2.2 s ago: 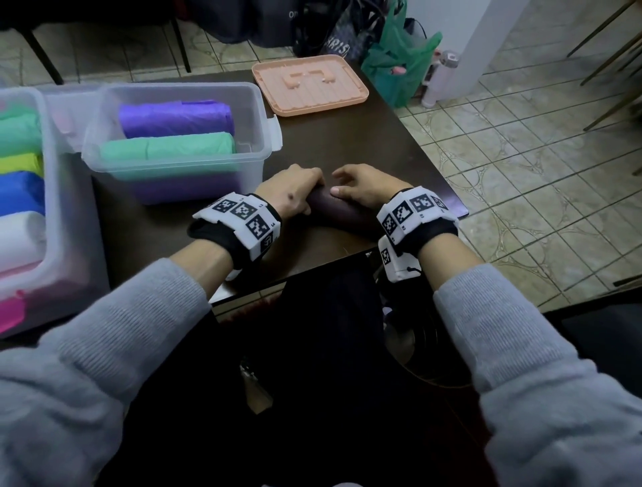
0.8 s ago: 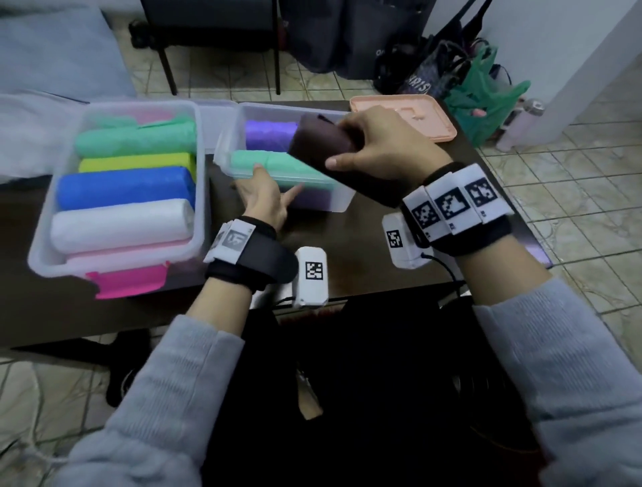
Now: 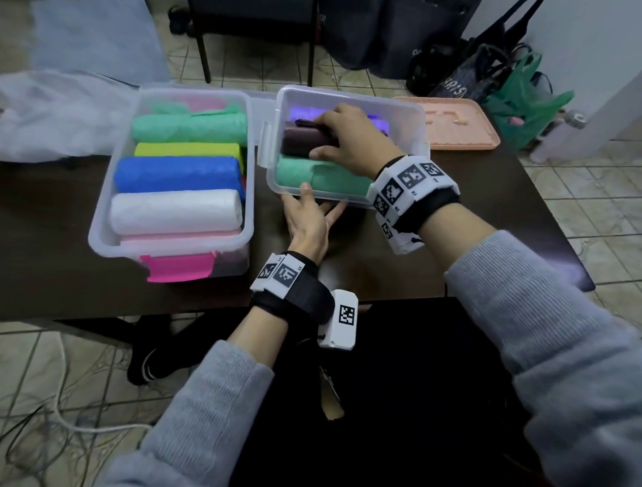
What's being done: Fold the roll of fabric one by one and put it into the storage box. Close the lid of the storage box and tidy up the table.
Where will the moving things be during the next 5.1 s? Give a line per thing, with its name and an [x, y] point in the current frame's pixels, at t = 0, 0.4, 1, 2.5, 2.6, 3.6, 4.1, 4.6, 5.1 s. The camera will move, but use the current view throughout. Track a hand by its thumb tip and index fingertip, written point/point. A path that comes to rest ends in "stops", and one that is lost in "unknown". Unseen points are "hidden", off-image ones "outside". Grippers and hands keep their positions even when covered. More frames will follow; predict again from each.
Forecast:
small clear storage box: [346, 149] [345, 148] [344, 148] [344, 148] [343, 147] [342, 148] [341, 159] [341, 170] [341, 170]
left hand: [304, 187]/[297, 178] [304, 186]/[299, 178] [305, 187]/[296, 180] [308, 186]/[298, 179] [308, 186]/[297, 178] [312, 181]/[299, 166] [317, 178]/[303, 168] [325, 151]/[317, 155] outside
right hand: [311, 154]/[316, 124] [323, 150]/[315, 120] [325, 139]/[313, 122] [370, 122]/[375, 134] [385, 106]/[380, 107] [340, 146]/[330, 123] [363, 163]/[353, 141] [354, 169]/[349, 154] [248, 58]/[242, 60]

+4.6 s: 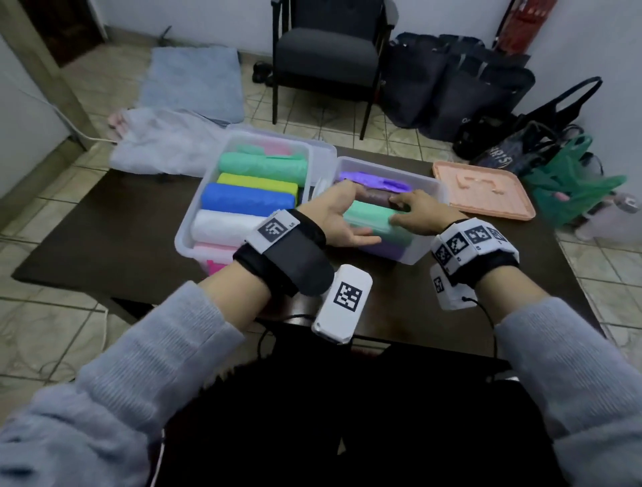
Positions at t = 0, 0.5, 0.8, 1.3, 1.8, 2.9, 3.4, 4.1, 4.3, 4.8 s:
clear lid with pink handle: [286, 149] [286, 149] [286, 149] [286, 149] [264, 161] [296, 161] stops
white translucent bag: [169, 143] [169, 143] [169, 143] [169, 143] [170, 107] [257, 7] [435, 122] [613, 422] [545, 451] [516, 439]
left hand: [369, 202]/[361, 204] [225, 36]/[235, 39] [217, 92]/[222, 98] [228, 150]/[221, 148] [230, 155]/[226, 147] [231, 138]/[220, 137] [347, 103]/[335, 97] [514, 328]/[514, 300] [500, 331]/[498, 304] [498, 329]/[497, 303]
right hand: [391, 219]/[388, 206] [319, 122]/[313, 122] [255, 88]/[250, 90] [245, 106]/[247, 107] [211, 134]/[233, 136] [306, 42]/[301, 20] [455, 138]/[460, 96] [621, 486]/[613, 448] [535, 486]/[541, 465] [507, 456]/[524, 446]

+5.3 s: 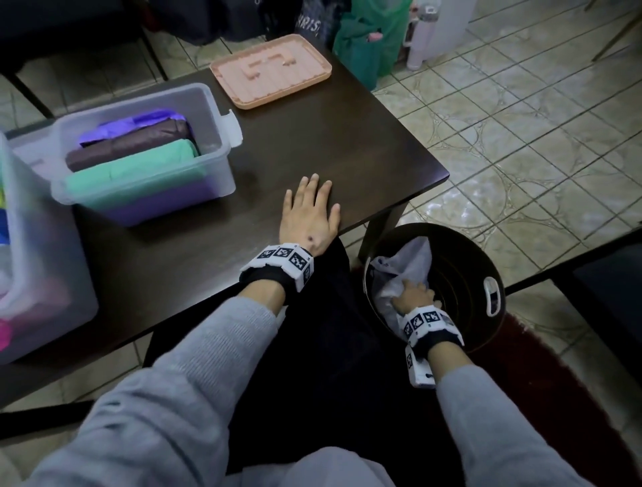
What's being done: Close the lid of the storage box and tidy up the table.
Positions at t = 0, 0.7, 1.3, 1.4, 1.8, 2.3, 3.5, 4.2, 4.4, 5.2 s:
small clear storage box: [143, 158] [143, 158] [143, 158] [143, 158] [143, 158] [143, 158] [143, 158] [143, 158] [143, 158] [189, 122]
large clear storage box with pink latches: [35, 261] [35, 261] [35, 261] [35, 261] [35, 269] [34, 269] outside outside outside outside
clear lid with pink handle: [30, 151] [30, 151] [30, 151] [30, 151] [14, 157] [10, 142] outside outside outside outside
white translucent bag: [399, 279] [347, 305] hidden hidden hidden hidden hidden hidden hidden hidden
left hand: [335, 203]/[327, 179] [140, 53]/[153, 53] outside outside outside outside outside outside outside outside
right hand: [391, 296]/[404, 284] [184, 159]/[197, 155] outside [4, 137]/outside [42, 125]/[24, 118] [43, 121]/[24, 107] outside outside/[29, 144] outside/[22, 136] [130, 117]/[146, 108]

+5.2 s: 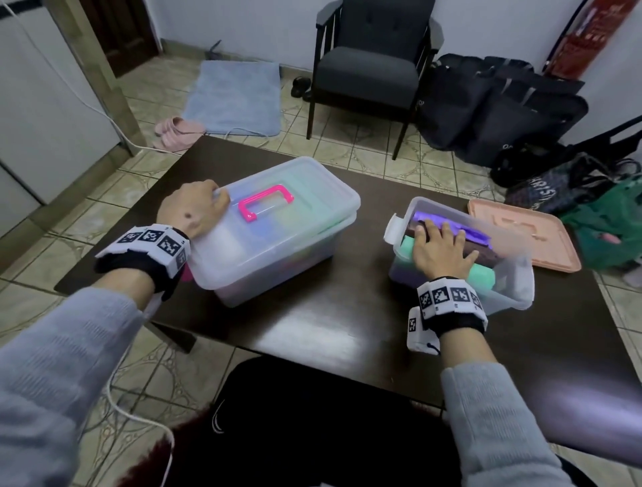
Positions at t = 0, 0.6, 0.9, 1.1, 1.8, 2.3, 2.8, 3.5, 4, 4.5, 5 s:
small clear storage box: [461, 259] [477, 260] stops
large clear storage box with pink latches: [273, 246] [274, 243] [270, 240] [269, 240] [303, 227] [298, 221] stops
clear lid with pink handle: [271, 219] [274, 217] [271, 217] [270, 217] [306, 202] [298, 202] [297, 203] [306, 197] [307, 202] stops
left hand: [224, 188]/[216, 198] [226, 186]/[220, 181] [187, 200]/[156, 200] [198, 223]/[168, 239] [230, 180]/[222, 185] [331, 191]/[325, 171] [332, 192]/[327, 171] [236, 171]/[211, 165] [236, 181]/[221, 201] [234, 181]/[221, 183] [230, 183]/[226, 179]
right hand: [421, 227]/[427, 221] [399, 180]/[401, 184] [331, 168]/[346, 192] [330, 186]/[344, 210] [369, 199]/[377, 216] [363, 204]/[376, 219] [369, 208]/[390, 202] [295, 187]/[311, 168] [245, 184]/[261, 166] [247, 189]/[259, 172] [248, 188]/[264, 169]

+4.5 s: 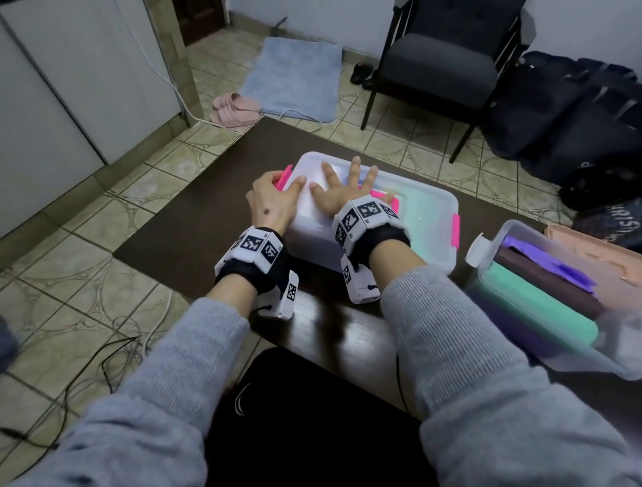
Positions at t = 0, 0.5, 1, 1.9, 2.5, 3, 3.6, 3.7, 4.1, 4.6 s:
small clear storage box: [554, 299] [554, 299] [554, 299] [542, 300] [551, 327] stops
large clear storage box with pink latches: [369, 229] [369, 229] [364, 236] [346, 224] stops
clear lid with pink handle: [373, 208] [372, 205] [363, 203] [354, 201] stops
peach lid with white handle: [604, 261] [604, 261] [604, 261] [604, 261] [604, 261] [602, 282] outside outside outside [548, 274]
left hand: [300, 173]/[285, 172] [296, 175]/[291, 169] [312, 188]/[319, 167] [521, 296]/[520, 264] [574, 298]/[562, 263] [574, 297]/[562, 263] [592, 324]/[583, 286] [595, 328]/[585, 284] [591, 262]/[562, 246] [508, 262]/[495, 249]
right hand: [312, 184]/[325, 165] [313, 182]/[331, 163] [383, 229]/[380, 210] [608, 324]/[629, 300] [630, 323]/[622, 298] [599, 311]/[586, 312] outside outside outside outside

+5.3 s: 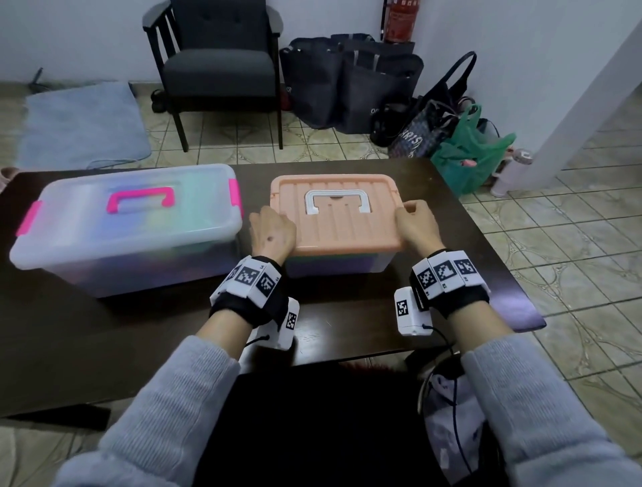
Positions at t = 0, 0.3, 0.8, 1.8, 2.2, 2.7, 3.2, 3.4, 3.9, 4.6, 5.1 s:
left hand: [277, 214]/[269, 216] [290, 201]/[273, 172] [369, 197]/[376, 180] [322, 209]/[315, 181] [250, 221]/[270, 232] [265, 211]/[279, 214] [291, 208]/[284, 207] [289, 208]/[282, 206] [283, 205]/[283, 196] [275, 185]/[262, 146] [190, 206]/[163, 185]
right hand: [401, 209]/[402, 206] [394, 208]/[417, 206] [386, 214]/[388, 218] [390, 201]/[401, 177] [280, 198]/[278, 180] [285, 202]/[280, 183] [317, 202]/[324, 181] [314, 208]/[324, 185] [304, 203]/[311, 183] [305, 203]/[319, 177] [287, 207]/[319, 180]

